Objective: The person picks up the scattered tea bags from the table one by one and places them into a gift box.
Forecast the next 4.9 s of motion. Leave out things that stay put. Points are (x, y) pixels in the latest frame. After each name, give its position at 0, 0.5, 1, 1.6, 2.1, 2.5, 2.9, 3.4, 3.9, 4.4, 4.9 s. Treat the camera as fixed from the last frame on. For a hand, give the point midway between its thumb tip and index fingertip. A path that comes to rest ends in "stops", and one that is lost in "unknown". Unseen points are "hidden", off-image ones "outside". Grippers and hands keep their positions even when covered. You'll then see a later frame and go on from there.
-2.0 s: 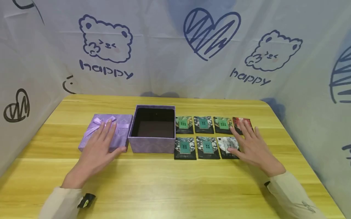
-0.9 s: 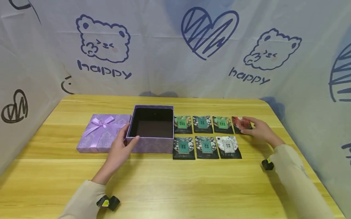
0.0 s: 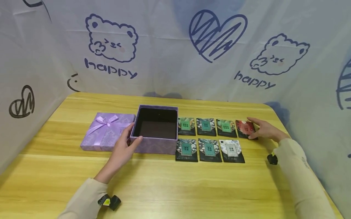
red tea bag: (246, 129) (246, 129) (246, 129) (244, 127) (232, 125) (222, 127) (214, 125) (208, 125) (195, 124) (182, 125) (169, 120)
right hand: (242, 127) (242, 130) (241, 129) (239, 126) (229, 124) (219, 127) (213, 126) (207, 125) (195, 125) (183, 124) (169, 119)

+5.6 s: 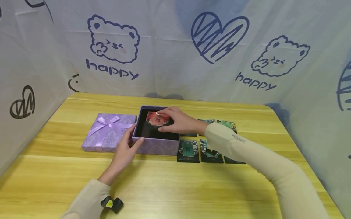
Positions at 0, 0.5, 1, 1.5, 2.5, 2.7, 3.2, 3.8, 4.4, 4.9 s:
red tea bag: (157, 120) (154, 123) (153, 132) stops
right hand: (157, 120) (153, 122) (150, 125) (151, 123) (175, 129) (180, 131) (198, 138) (221, 142) (229, 148) (230, 149)

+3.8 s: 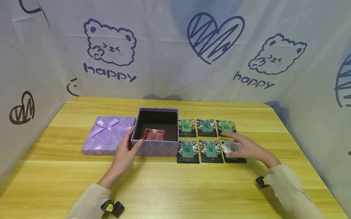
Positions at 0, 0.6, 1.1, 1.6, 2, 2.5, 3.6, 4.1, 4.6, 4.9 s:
white tea bag: (232, 150) (232, 150) (232, 150) (233, 152) (234, 151) (232, 147) (215, 140) (208, 136) (202, 129) (194, 128)
right hand: (220, 142) (228, 148) (229, 149) (230, 151) (230, 150) (228, 146) (214, 139) (207, 135) (201, 129) (195, 129)

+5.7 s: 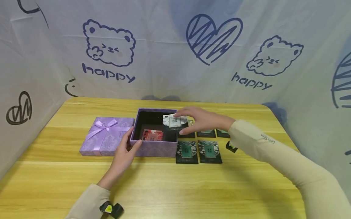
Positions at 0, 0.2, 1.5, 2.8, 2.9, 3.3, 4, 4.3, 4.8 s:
white tea bag: (174, 123) (170, 124) (148, 126) (151, 135) stops
right hand: (176, 124) (170, 123) (149, 126) (163, 113) (167, 110) (186, 110) (210, 122) (217, 125) (221, 128)

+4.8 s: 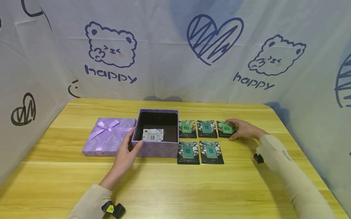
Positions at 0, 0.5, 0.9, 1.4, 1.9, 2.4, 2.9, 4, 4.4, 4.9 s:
light green tea bag: (227, 129) (228, 129) (228, 128) (227, 125) (220, 126) (213, 126) (207, 127) (191, 125) (181, 125) (170, 125)
right hand: (223, 128) (223, 129) (223, 127) (223, 125) (217, 124) (210, 125) (205, 126) (189, 124) (179, 124) (170, 124)

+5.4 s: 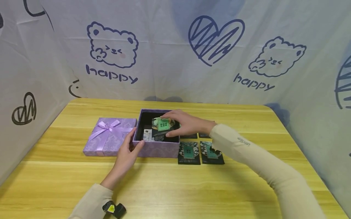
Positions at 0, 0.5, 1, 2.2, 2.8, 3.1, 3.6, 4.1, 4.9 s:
light green tea bag: (163, 126) (162, 129) (163, 137) stops
right hand: (163, 125) (162, 129) (162, 129) (191, 136) (205, 146) (209, 151) (211, 152) (211, 151) (209, 149)

